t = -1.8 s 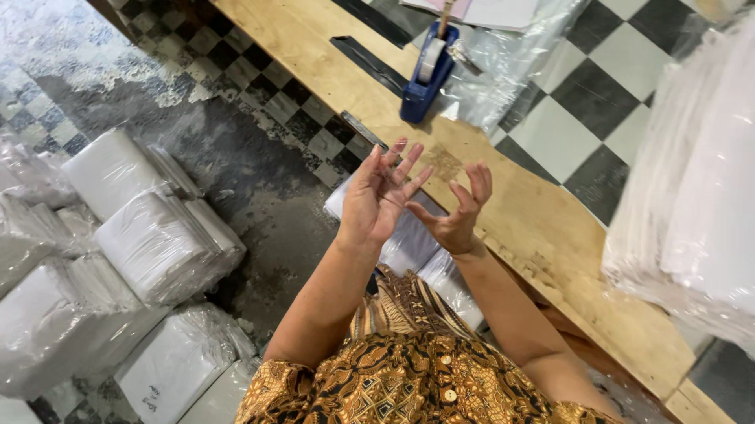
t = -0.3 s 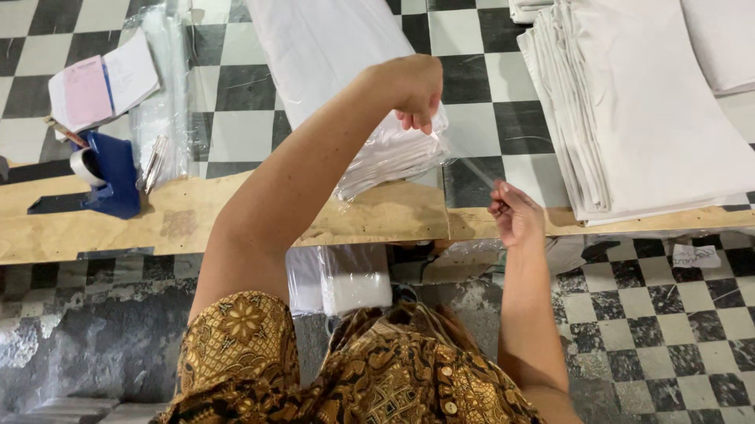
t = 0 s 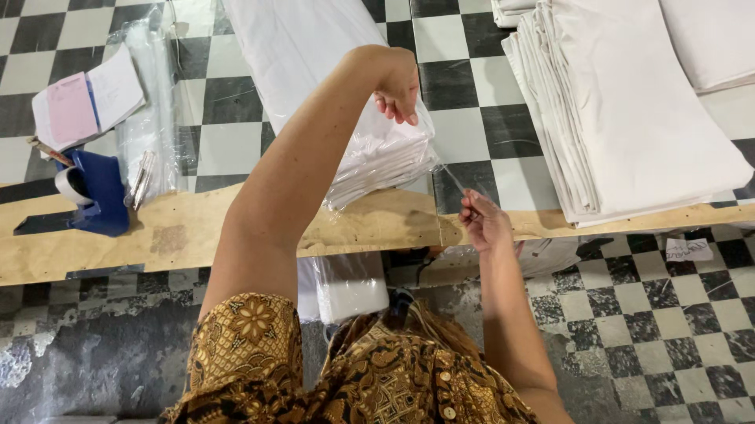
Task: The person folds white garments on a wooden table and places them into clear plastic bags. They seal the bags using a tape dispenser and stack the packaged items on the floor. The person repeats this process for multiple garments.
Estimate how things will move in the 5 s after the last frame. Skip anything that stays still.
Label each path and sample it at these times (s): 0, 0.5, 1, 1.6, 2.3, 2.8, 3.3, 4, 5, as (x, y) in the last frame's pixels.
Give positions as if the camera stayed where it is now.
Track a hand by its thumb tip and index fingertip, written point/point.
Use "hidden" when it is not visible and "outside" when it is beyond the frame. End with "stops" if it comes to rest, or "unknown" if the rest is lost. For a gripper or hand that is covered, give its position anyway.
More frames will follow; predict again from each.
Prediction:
strip of clear tape: (446, 171) (434, 160) (440, 170) (441, 172) (448, 172) (448, 169) (441, 163) (433, 156) hidden
left hand: (409, 124)/(402, 116) (404, 116)/(394, 96) (397, 153)/(388, 169) (425, 165)/(424, 168) (426, 161)/(436, 158) (409, 167)/(414, 169) (405, 164)/(411, 154) (409, 168)/(414, 163) (379, 236)/(384, 231)
right hand: (476, 195)/(469, 194) (442, 186)/(440, 186) (449, 191)/(445, 192) (462, 186)/(460, 185) (465, 180)/(464, 180) (467, 176)/(465, 176) (449, 175)/(447, 176) (433, 162)/(430, 161) (448, 96)/(434, 113)

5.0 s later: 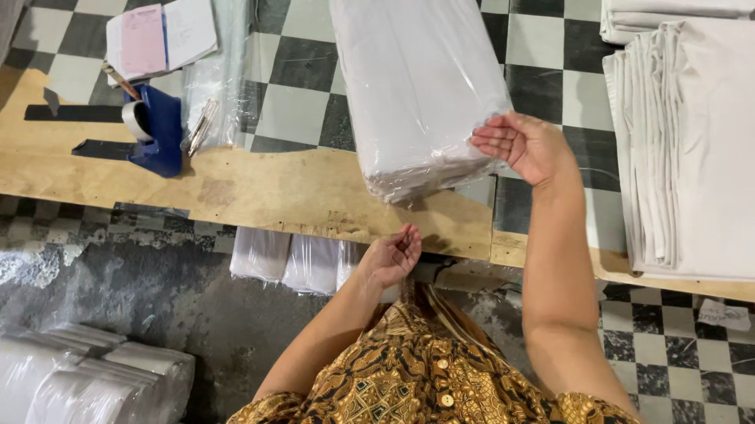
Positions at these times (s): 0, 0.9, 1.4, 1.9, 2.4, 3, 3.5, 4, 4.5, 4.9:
plastic-wrapped bundle of white garments: (419, 73) (392, 76) (374, 182) (403, 177) (383, 213) (382, 220) (420, 160) (388, 141) (389, 124) (402, 122)
left hand: (402, 230)/(409, 227) (318, 165)/(331, 155) (239, 281)/(280, 266) (252, 252)/(302, 231) (266, 222)/(305, 212) (253, 184)/(278, 182) (253, 80)/(259, 89) (363, 165)/(342, 131) (382, 134)/(355, 98) (438, 199)/(429, 158)
right hand: (517, 106)/(496, 120) (462, 161)/(489, 159) (584, 83)/(568, 94) (512, 110)/(505, 125) (499, 130)/(491, 143) (494, 170)/(469, 176) (555, 220)/(509, 203) (481, 181)/(450, 177) (444, 219)/(430, 214) (434, 215)/(423, 207)

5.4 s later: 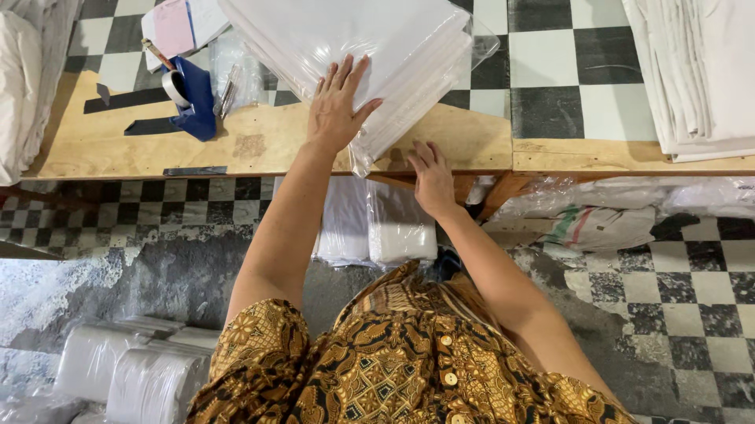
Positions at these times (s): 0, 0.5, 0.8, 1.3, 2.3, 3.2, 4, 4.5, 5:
plastic-wrapped bundle of white garments: (348, 41) (351, 43) (351, 43) (351, 43) (331, 25) (333, 57) (350, 91) (386, 198) (315, 308)
left hand: (380, 101)/(363, 58) (380, 104)/(363, 59) (379, 106)/(362, 61) (380, 107)/(362, 63) (373, 107)/(351, 65) (335, 72)/(338, 38) (200, 146)/(249, 139) (252, 242)/(290, 234) (277, 301)/(303, 296)
right hand: (423, 173)/(411, 156) (414, 164)/(403, 151) (417, 162)/(406, 151) (415, 157)/(404, 144) (425, 72)/(439, 46) outside (462, 40)/(463, 56) (448, 84)/(457, 89) (410, 114)/(426, 109)

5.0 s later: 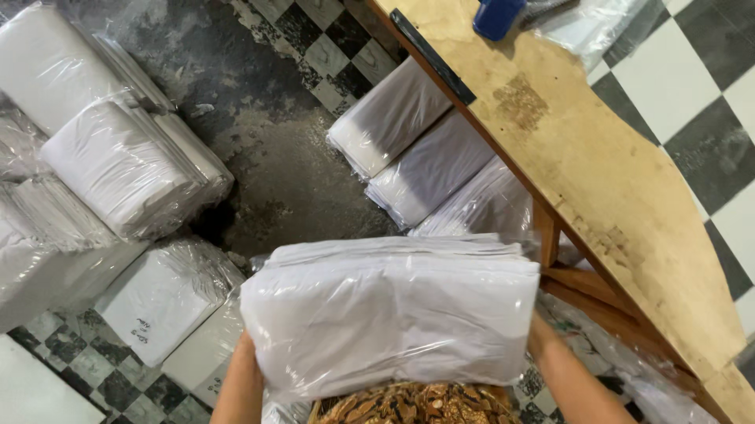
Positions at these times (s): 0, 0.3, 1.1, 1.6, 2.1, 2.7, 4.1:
plastic-wrapped bundle of white garments: (395, 312) (333, 258) (408, 132) (459, 212) stops
left hand: (343, 263)/(364, 271) (335, 247)/(351, 252) (378, 209)/(382, 211) (340, 264)/(337, 284) (346, 263)/(346, 278) (436, 240)/(434, 240) (652, 305)/(664, 293)
right hand: (606, 218)/(608, 217) (539, 152)/(549, 150) (495, 117)/(507, 109) (412, 284)/(421, 272) (473, 327)/(474, 332) (734, 360)/(749, 367) (716, 309)/(747, 299)

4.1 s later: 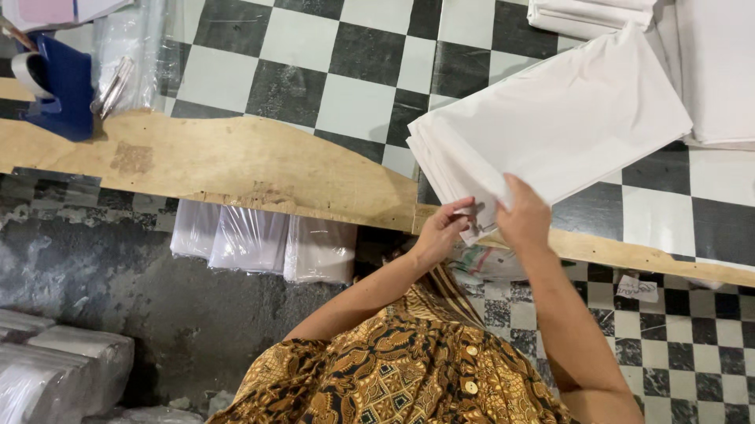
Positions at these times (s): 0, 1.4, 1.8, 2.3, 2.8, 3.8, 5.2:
stack of folded white garments: (549, 132) (484, 129) (484, 126) (479, 141) (498, 134) (492, 133) (359, 141)
left hand: (464, 218)/(470, 201) (409, 196)/(395, 191) (403, 198)/(375, 198) (421, 193)/(384, 187) (424, 189)/(387, 188) (417, 210)/(383, 187) (315, 173)/(274, 153)
right hand: (493, 193)/(505, 171) (589, 109)/(592, 105) (580, 135)/(556, 155) (461, 226)/(440, 247) (525, 159)/(511, 154) (569, 142)/(551, 128) (383, 90)/(391, 53)

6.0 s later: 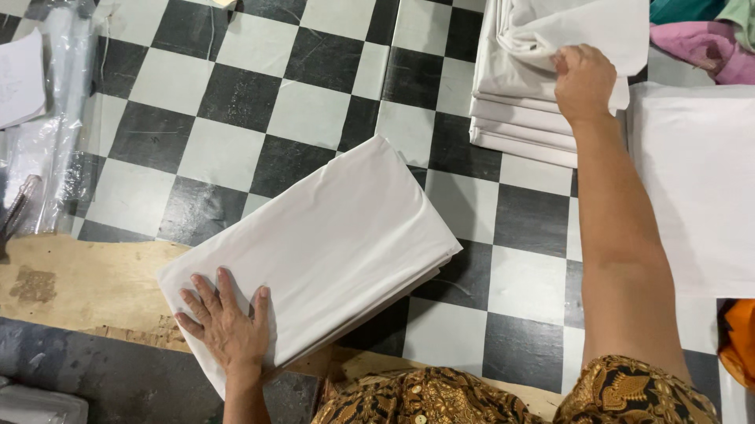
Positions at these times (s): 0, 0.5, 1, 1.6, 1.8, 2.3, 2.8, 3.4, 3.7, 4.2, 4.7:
stack of folded white garments: (313, 261) (313, 261) (313, 261) (313, 261) (313, 261) (313, 261) (310, 236) (314, 232) (314, 232) (314, 232) (288, 222)
thick stack of folded white garments: (554, 61) (554, 61) (554, 61) (554, 61) (554, 61) (553, 64) (531, 63) (514, 42) (517, 60) (484, 63) (454, 62)
left hand: (265, 290)/(219, 271) (269, 293)/(222, 275) (267, 292)/(222, 274) (268, 293)/(222, 273) (266, 291)/(220, 272) (325, 336)/(285, 309) (313, 296)/(274, 263) (319, 298)/(275, 268) (315, 296)/(278, 271) (315, 287)/(278, 261) (291, 283)/(253, 249)
right hand: (557, 61)/(559, 64) (544, 97)/(543, 81) (544, 102)/(555, 66) (554, 76)/(560, 56) (552, 84)/(553, 59) (568, 144)/(599, 135) (529, 150)/(537, 153) (538, 87)/(557, 84) (624, 87)/(641, 87) (505, 153)/(520, 162) (504, 129)/(493, 105)

